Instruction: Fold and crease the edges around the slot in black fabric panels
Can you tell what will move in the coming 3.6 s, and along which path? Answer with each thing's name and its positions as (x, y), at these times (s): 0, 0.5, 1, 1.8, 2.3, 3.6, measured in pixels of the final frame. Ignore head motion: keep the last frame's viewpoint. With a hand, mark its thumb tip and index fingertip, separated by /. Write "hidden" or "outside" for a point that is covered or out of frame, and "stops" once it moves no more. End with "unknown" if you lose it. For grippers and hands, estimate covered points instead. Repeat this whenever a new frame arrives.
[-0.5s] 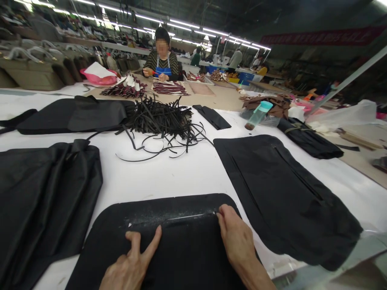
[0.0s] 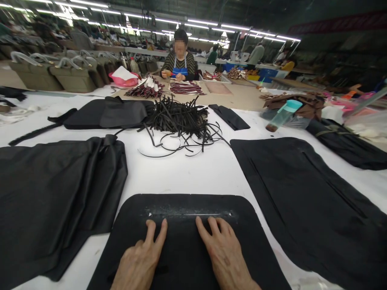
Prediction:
thin black strip: hidden hidden hidden hidden (191, 263) (191, 209)
left hand: (139, 249)/(164, 222) (167, 237)/(186, 216) (152, 246)/(173, 220) (121, 240)/(144, 219) (183, 261)/(189, 253) (142, 209)/(143, 216)
right hand: (215, 237)/(198, 218) (208, 235)/(189, 216) (218, 236)/(198, 222) (246, 229)/(234, 224) (195, 260)/(201, 278) (227, 204)/(233, 215)

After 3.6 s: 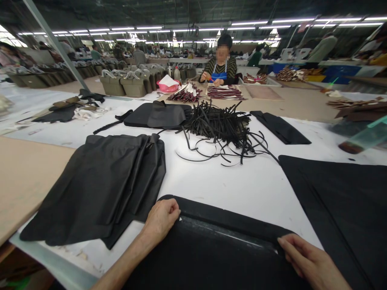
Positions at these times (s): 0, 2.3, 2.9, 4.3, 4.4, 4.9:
left hand: (176, 211)/(177, 217) (181, 229)/(205, 221) (182, 231)/(204, 220) (211, 237)/(233, 227) (214, 239)/(235, 228) (184, 232)/(203, 222)
right hand: (277, 239)/(284, 257) (285, 246)/(291, 259) (269, 250)/(254, 238) (253, 253)/(238, 231) (253, 253)/(238, 232) (289, 266)/(269, 243)

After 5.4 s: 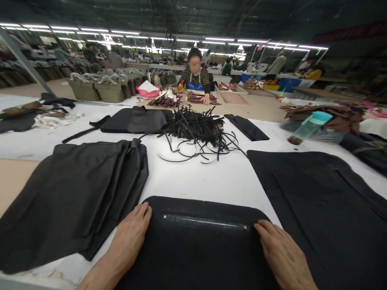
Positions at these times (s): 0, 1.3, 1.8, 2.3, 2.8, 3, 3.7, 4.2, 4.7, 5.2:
black fabric panel with slot: (200, 250) (208, 255) (202, 251) (201, 252) (203, 254) (202, 256) (201, 260) (203, 262) (200, 261) (205, 258)
right hand: (264, 234)/(251, 226) (224, 200)/(223, 206) (230, 232)/(220, 228) (231, 233)/(229, 238) (236, 236)/(224, 236) (225, 234)/(213, 232) (208, 235)/(204, 237) (206, 243)/(199, 234) (233, 243)/(226, 237) (258, 247)/(247, 238)

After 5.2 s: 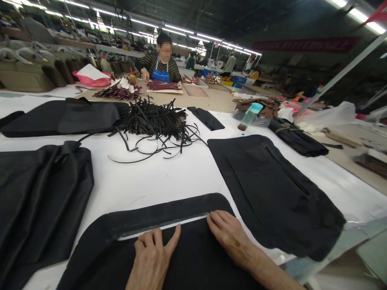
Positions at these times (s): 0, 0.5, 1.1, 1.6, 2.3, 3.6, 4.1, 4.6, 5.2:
black fabric panel with slot: (174, 252) (174, 253) (166, 258) (163, 261) (159, 258) (163, 258) (175, 259) (170, 264) (164, 265)
left hand: (157, 246)/(181, 224) (159, 242)/(184, 224) (159, 249)/(166, 227) (123, 258)/(137, 241) (94, 264)/(112, 245) (80, 273)/(116, 242) (97, 280)/(128, 249) (80, 276)/(112, 244) (115, 243)/(129, 243)
right hand: (215, 225)/(206, 221) (213, 233)/(196, 217) (203, 234)/(191, 229) (150, 246)/(142, 246) (143, 246)/(125, 241) (169, 243)/(157, 231) (223, 241)/(205, 226) (223, 233)/(209, 222) (165, 238)/(162, 245)

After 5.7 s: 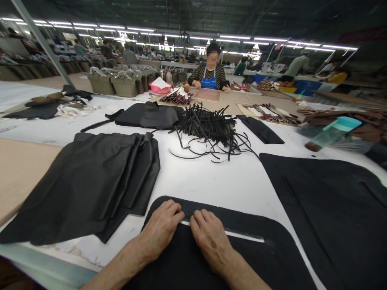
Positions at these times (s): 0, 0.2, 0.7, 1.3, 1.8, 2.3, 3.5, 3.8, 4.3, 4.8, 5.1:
left hand: (178, 219)/(184, 223) (180, 218)/(183, 223) (180, 214)/(184, 220) (181, 211)/(183, 217) (179, 210)/(181, 215) (187, 223)/(206, 218) (192, 229)/(206, 221) (190, 231)/(204, 222) (193, 233)/(206, 221) (202, 234)/(219, 222) (214, 232)/(229, 223)
right hand: (197, 225)/(192, 226) (197, 220)/(195, 225) (198, 222)/(197, 224) (212, 219)/(210, 225) (213, 218)/(210, 222) (215, 216)/(212, 220) (223, 223)/(219, 221) (245, 228)/(245, 234) (246, 222)/(244, 228) stops

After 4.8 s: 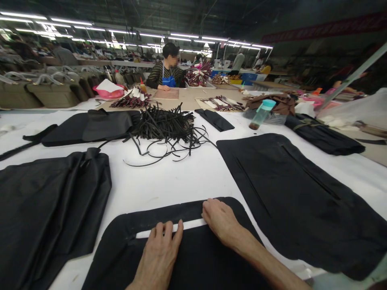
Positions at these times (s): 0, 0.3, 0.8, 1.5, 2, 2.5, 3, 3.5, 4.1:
black fabric panel with slot: (178, 252) (179, 251) (182, 245) (183, 242) (184, 242) (186, 243) (182, 246) (180, 255) (180, 260)
left hand: (165, 241)/(182, 221) (178, 234)/(193, 217) (189, 234)/(200, 217) (191, 233)/(204, 216) (200, 223)/(216, 212) (202, 222)/(221, 212) (189, 231)/(203, 216) (175, 241)/(183, 221) (106, 253)/(131, 229)
right hand: (205, 210)/(205, 214) (207, 210)/(205, 215) (213, 215)/(209, 214) (221, 211)/(221, 215) (224, 211)/(222, 208) (225, 209)/(222, 213) (213, 212)/(218, 214) (218, 210)/(222, 215) (223, 212)/(221, 214)

